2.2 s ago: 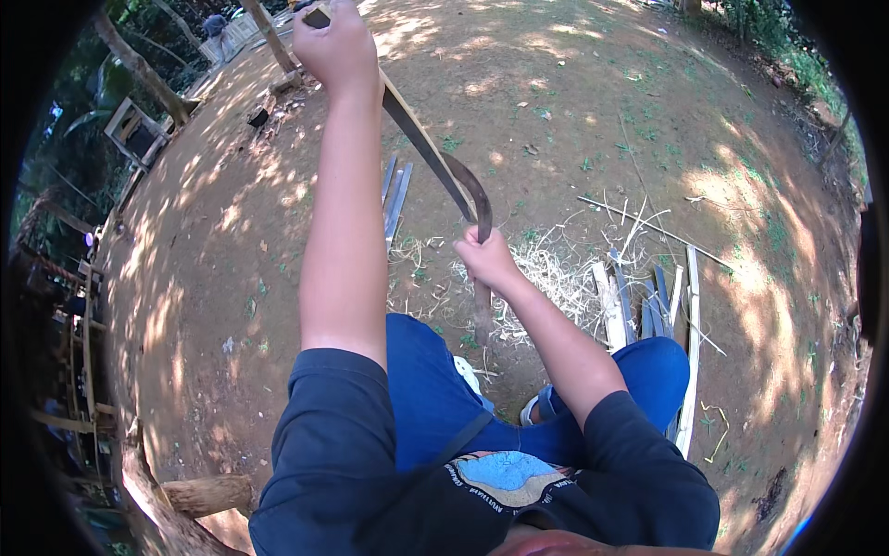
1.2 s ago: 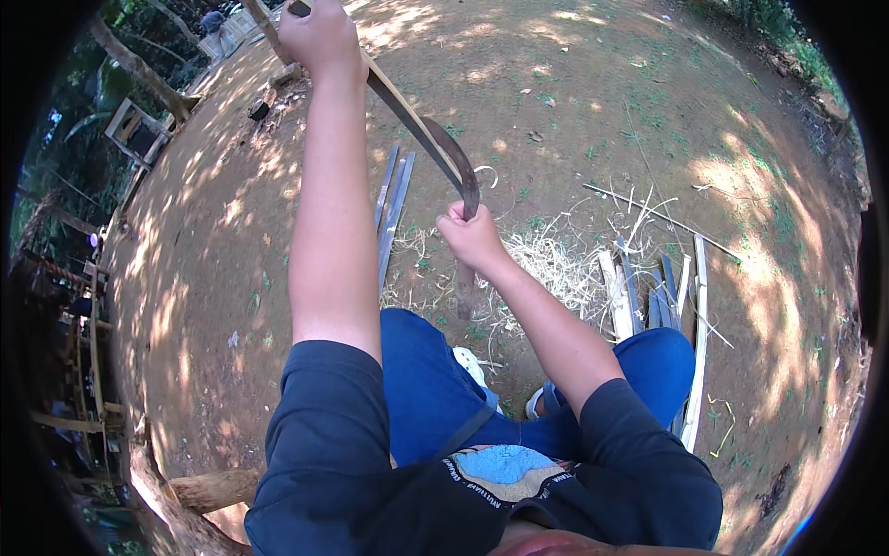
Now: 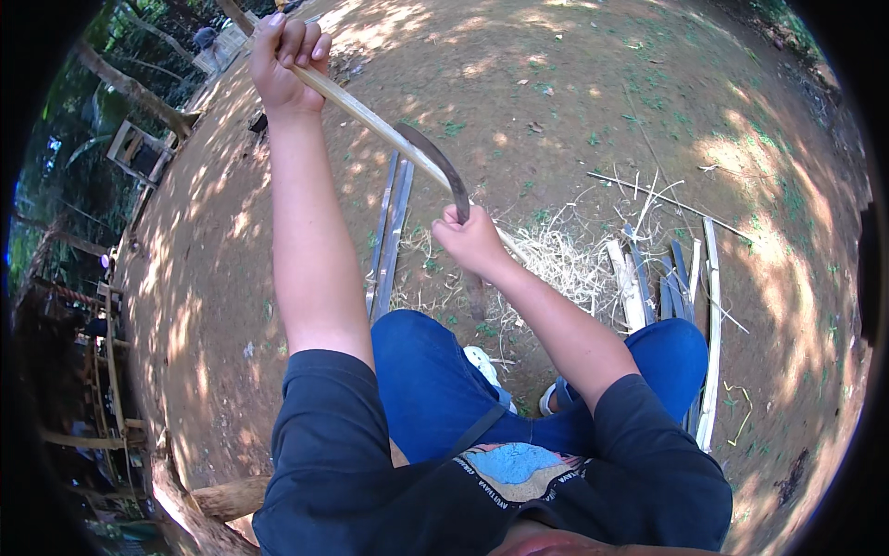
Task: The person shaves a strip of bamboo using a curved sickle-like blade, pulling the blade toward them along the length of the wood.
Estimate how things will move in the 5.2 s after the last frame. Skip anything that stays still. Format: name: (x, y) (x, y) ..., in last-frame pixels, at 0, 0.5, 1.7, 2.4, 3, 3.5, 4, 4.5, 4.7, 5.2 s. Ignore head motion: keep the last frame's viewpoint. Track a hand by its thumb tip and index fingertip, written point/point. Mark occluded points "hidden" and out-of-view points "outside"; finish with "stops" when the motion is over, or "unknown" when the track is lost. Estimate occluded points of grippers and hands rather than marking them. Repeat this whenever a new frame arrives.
long bamboo strip: (411, 152) (407, 154) (411, 167) (415, 157) (402, 157) (409, 140) (399, 146) (396, 150) (400, 173) (390, 173)
curved sickle with wooden handle: (463, 215) (482, 236) (509, 258) (461, 224) (466, 231) (498, 232) (513, 257) (439, 211) (496, 262) (464, 245)
left hand: (278, 17)/(275, 49) (275, 22)/(274, 53) (261, 34)/(263, 62) (260, 23)/(267, 45) (269, 29)/(271, 53) outside/(293, 24) (286, 10)/(287, 32) (277, 23)/(276, 46) (251, 48)/(251, 69) (240, 70)/(241, 89)
right hand: (438, 226)/(464, 235) (460, 249)/(479, 254) (496, 265)/(505, 271) (433, 235)/(454, 241) (444, 242)/(466, 248) (479, 242)/(495, 249) (500, 264)/(509, 269) (414, 223)/(442, 232) (486, 274)/(491, 279) (447, 252)/(463, 258)

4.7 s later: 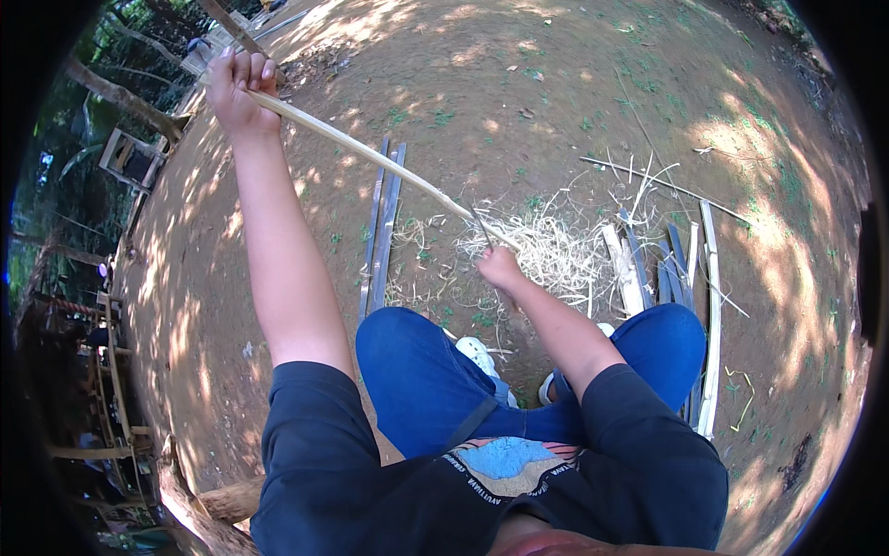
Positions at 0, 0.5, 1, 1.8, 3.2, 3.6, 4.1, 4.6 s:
long bamboo strip: (386, 164) (377, 165) (389, 148) (390, 154) (390, 168) (394, 158) (401, 146) (407, 145)
curved sickle with wooden handle: (492, 250) (458, 234) (511, 246) (491, 246) (476, 259) (515, 264) (532, 288) (514, 265)
left hand: (228, 48)/(229, 68) (220, 71)/(221, 89) (242, 44)/(239, 50) (235, 51)/(235, 53) (222, 61)/(222, 71) (233, 53)/(225, 75) (257, 23)/(230, 44) (265, 20)/(244, 36)
right hand: (482, 263)/(487, 268) (440, 242)/(457, 248) (495, 256)/(507, 263) (480, 257)/(488, 262) (462, 264)/(475, 271) (502, 265)/(506, 270) (522, 290)/(524, 297) (505, 268)/(512, 275)

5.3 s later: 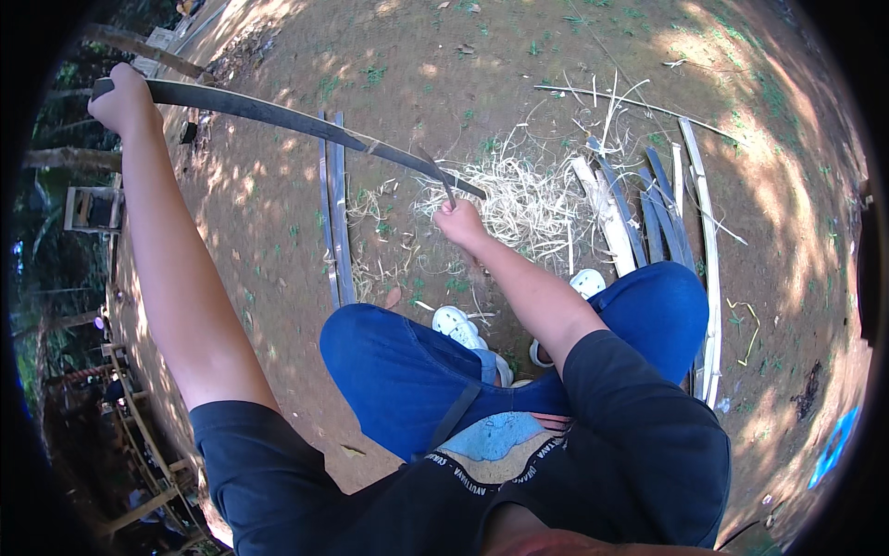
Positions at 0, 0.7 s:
curved sickle with wooden handle: (453, 204) (489, 226)
left hand: (126, 66)/(117, 83) (127, 52)/(122, 65)
right hand: (442, 214)/(455, 220) (479, 231)/(485, 230)

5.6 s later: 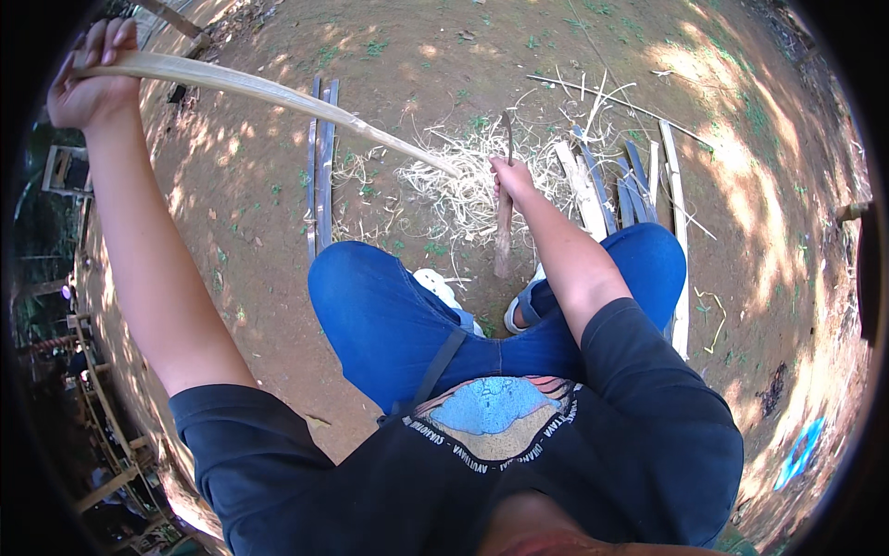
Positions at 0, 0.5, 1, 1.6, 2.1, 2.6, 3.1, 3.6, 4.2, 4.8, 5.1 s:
long bamboo strip: (294, 100) (327, 118) (391, 156) (266, 99) (331, 108) (316, 81) (314, 76) (329, 69) (330, 84) (323, 72) (318, 73)
curved sickle with wooden handle: (507, 178) (525, 206) (561, 199) (538, 187) (548, 190) (534, 172) (448, 153) (318, 107) (444, 156) (422, 156) (455, 157)
right hand: (494, 159)/(494, 172) (522, 187)/(520, 187) (591, 175)/(584, 176) (539, 167)/(537, 164) (555, 163)/(549, 175) (534, 148)/(524, 164) (420, 146)/(429, 173) (301, 114)/(325, 148) (436, 131)/(434, 173) (418, 135)/(414, 187) (457, 132)/(447, 180)

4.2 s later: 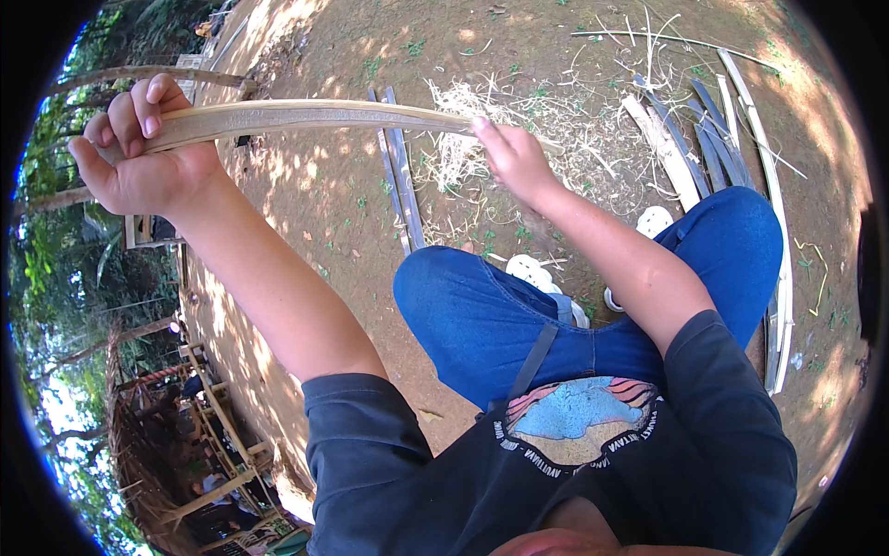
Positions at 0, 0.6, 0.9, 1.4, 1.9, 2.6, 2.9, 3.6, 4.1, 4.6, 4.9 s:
long bamboo strip: (340, 114) (332, 105) (326, 108) (328, 115) (306, 87) (308, 96) (315, 97) (322, 100) (323, 101) (326, 88) (330, 100)
curved sickle with wooden handle: (493, 143) (472, 149) (508, 141) (471, 153) (400, 86) (478, 108) (366, 117) (388, 101) (539, 164) (373, 118) (544, 170)
left hand: (76, 150)/(105, 148) (90, 135)/(122, 111) (89, 146)/(120, 120) (101, 148)/(131, 93) (117, 82)/(141, 77) (120, 86)/(133, 66) (108, 96)/(120, 68) (120, 102)/(131, 79) (115, 102)/(126, 84) (113, 84)/(129, 64) (104, 112)/(130, 92)
right hand: (475, 121)/(490, 162) (460, 130)/(474, 181) (501, 115)/(508, 166) (456, 133)/(474, 179) (400, 52)/(422, 123) (482, 73)/(486, 133) (361, 76)/(385, 146) (388, 63)/(413, 138) (527, 133)/(539, 176) (377, 77)/(405, 150) (528, 133)/(537, 176)

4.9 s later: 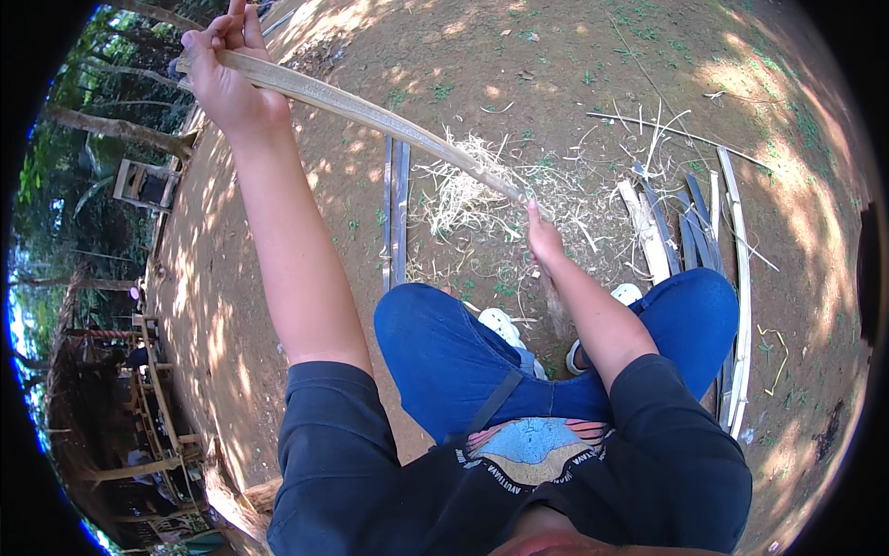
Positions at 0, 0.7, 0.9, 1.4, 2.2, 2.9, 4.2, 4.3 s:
long bamboo strip: (385, 122) (385, 130) (383, 131) (393, 131) (399, 132) (391, 142) stops
curved sickle with wooden handle: (538, 232) (471, 200) (532, 228) (463, 187) (530, 213) (481, 207) (534, 219) (533, 218)
left hand: (183, 42)/(215, 36) (173, 68)/(208, 56) (174, 70)/(207, 64) (180, 49)/(206, 54) (176, 58)/(204, 64) (170, 77)/(198, 88) (176, 73)/(195, 79) (177, 74)/(196, 81)
right hand: (531, 196)/(530, 236) (467, 179)/(465, 226) (530, 198)/(529, 238) (464, 169)/(462, 218) (531, 197)/(530, 235) (481, 195)/(478, 236) (531, 209)/(531, 245) (530, 208)/(530, 244)

